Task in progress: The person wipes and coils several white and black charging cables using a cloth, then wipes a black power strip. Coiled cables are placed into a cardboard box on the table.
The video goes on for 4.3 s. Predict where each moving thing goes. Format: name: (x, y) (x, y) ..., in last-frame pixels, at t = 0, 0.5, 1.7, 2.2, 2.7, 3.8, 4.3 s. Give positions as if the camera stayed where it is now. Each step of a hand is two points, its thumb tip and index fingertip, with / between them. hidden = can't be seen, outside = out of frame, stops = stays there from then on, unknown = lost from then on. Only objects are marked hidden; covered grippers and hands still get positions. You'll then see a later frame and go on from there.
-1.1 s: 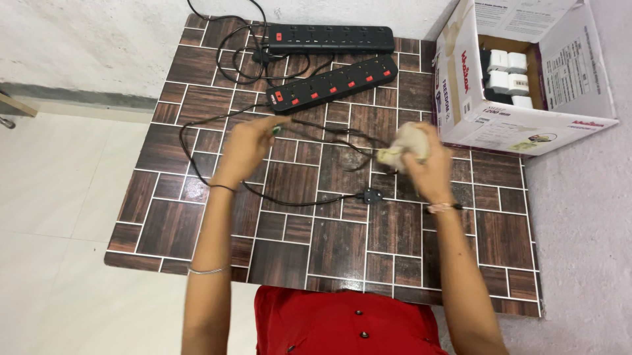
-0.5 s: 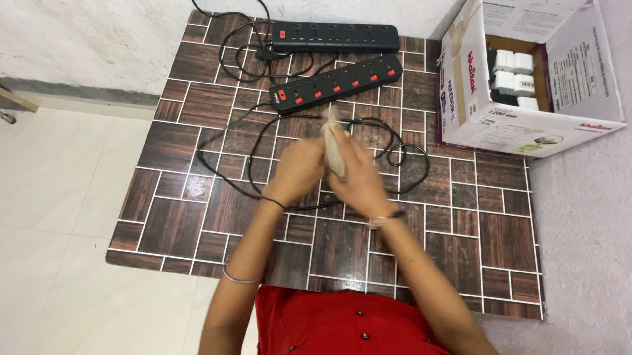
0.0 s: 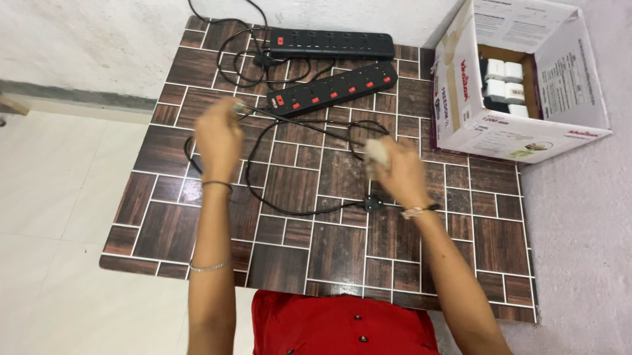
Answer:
beige cloth: (375, 155) (400, 164) (383, 162) (420, 154) (378, 158) (397, 157) (435, 153)
black power strip cord with plug: (291, 122) (293, 148) (294, 143) (278, 141) (265, 163) (259, 153) (254, 125)
left hand: (231, 107)/(239, 101) (241, 131)/(244, 108) (360, 162)/(377, 143) (253, 143)/(260, 133) (348, 168)/(358, 147) (370, 169)/(378, 144) (250, 121)/(256, 116)
right hand: (373, 162)/(376, 147) (396, 165)/(398, 155) (384, 170)/(389, 156) (408, 160)/(415, 148) (372, 161)/(376, 150) (393, 163)/(394, 149) (430, 150)/(429, 137)

